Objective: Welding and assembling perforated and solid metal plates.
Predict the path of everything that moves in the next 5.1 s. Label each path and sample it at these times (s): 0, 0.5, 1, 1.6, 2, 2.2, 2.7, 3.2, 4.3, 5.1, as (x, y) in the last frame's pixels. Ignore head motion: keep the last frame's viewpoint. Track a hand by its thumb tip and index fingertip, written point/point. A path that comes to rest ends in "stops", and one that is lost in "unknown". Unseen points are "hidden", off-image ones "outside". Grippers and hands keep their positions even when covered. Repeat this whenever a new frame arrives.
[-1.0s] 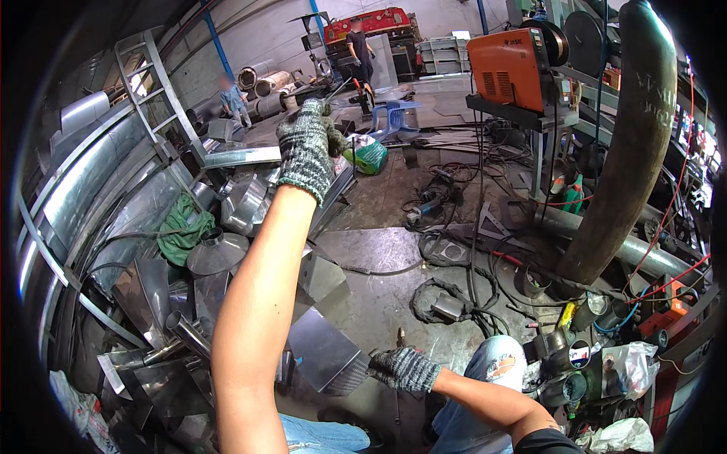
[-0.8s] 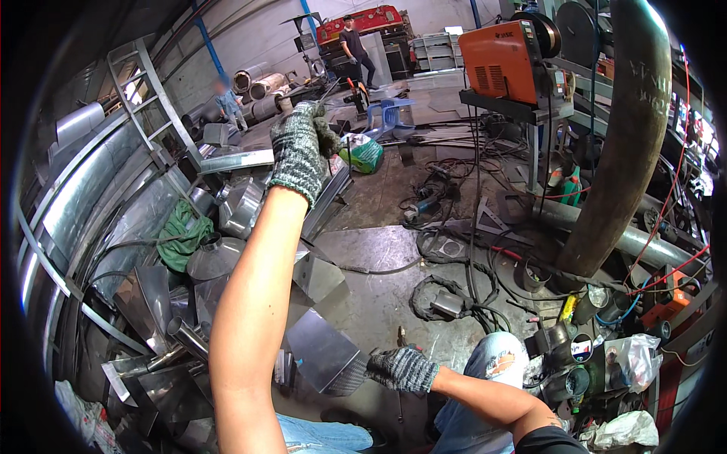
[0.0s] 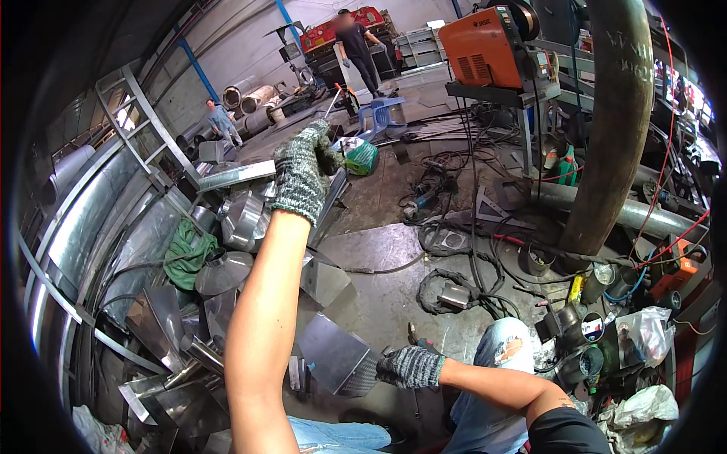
small tool with thin metal shaft: (327, 113) (319, 137) (321, 203) (335, 133) (335, 135) hidden hidden hidden hidden hidden
left hand: (319, 125)/(320, 138) (318, 144)/(318, 153) (318, 200)/(321, 205) (332, 132)/(339, 138) (333, 132)/(337, 139) (312, 145)/(316, 150) (275, 140)/(283, 145) (261, 123)/(274, 125) (236, 310)/(252, 311) (245, 450)/(249, 442)
right hand: (384, 377)/(383, 370) (382, 377)/(384, 369) (382, 382)/(384, 373) (396, 381)/(400, 375) (396, 406)/(394, 395) (399, 402)/(396, 392) (400, 405)/(390, 398) (411, 401)/(400, 395) (401, 364)/(397, 355) (372, 325)/(375, 320)

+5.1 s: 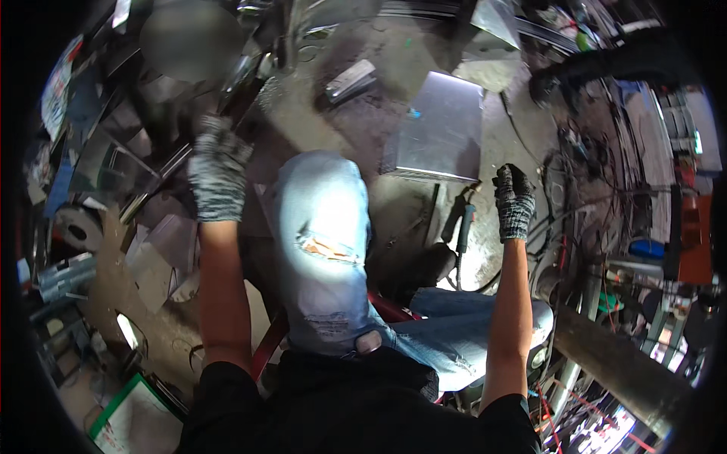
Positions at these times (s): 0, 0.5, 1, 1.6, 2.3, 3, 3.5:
flat shiny cut metal plate: hidden hidden hidden hidden hidden (76, 302) (141, 257)
left hand: (213, 126)/(229, 116) (254, 249)/(249, 252) (277, 264)/(275, 265) (239, 198)/(236, 197) (171, 327)/(160, 317) (109, 337)/(100, 332) (146, 336)/(167, 350)
right hand: (506, 173)/(508, 169) (479, 170)/(476, 163) (554, 198)/(550, 203) (561, 212)/(555, 212) (550, 191)/(542, 181) (514, 278)/(514, 245) unknown

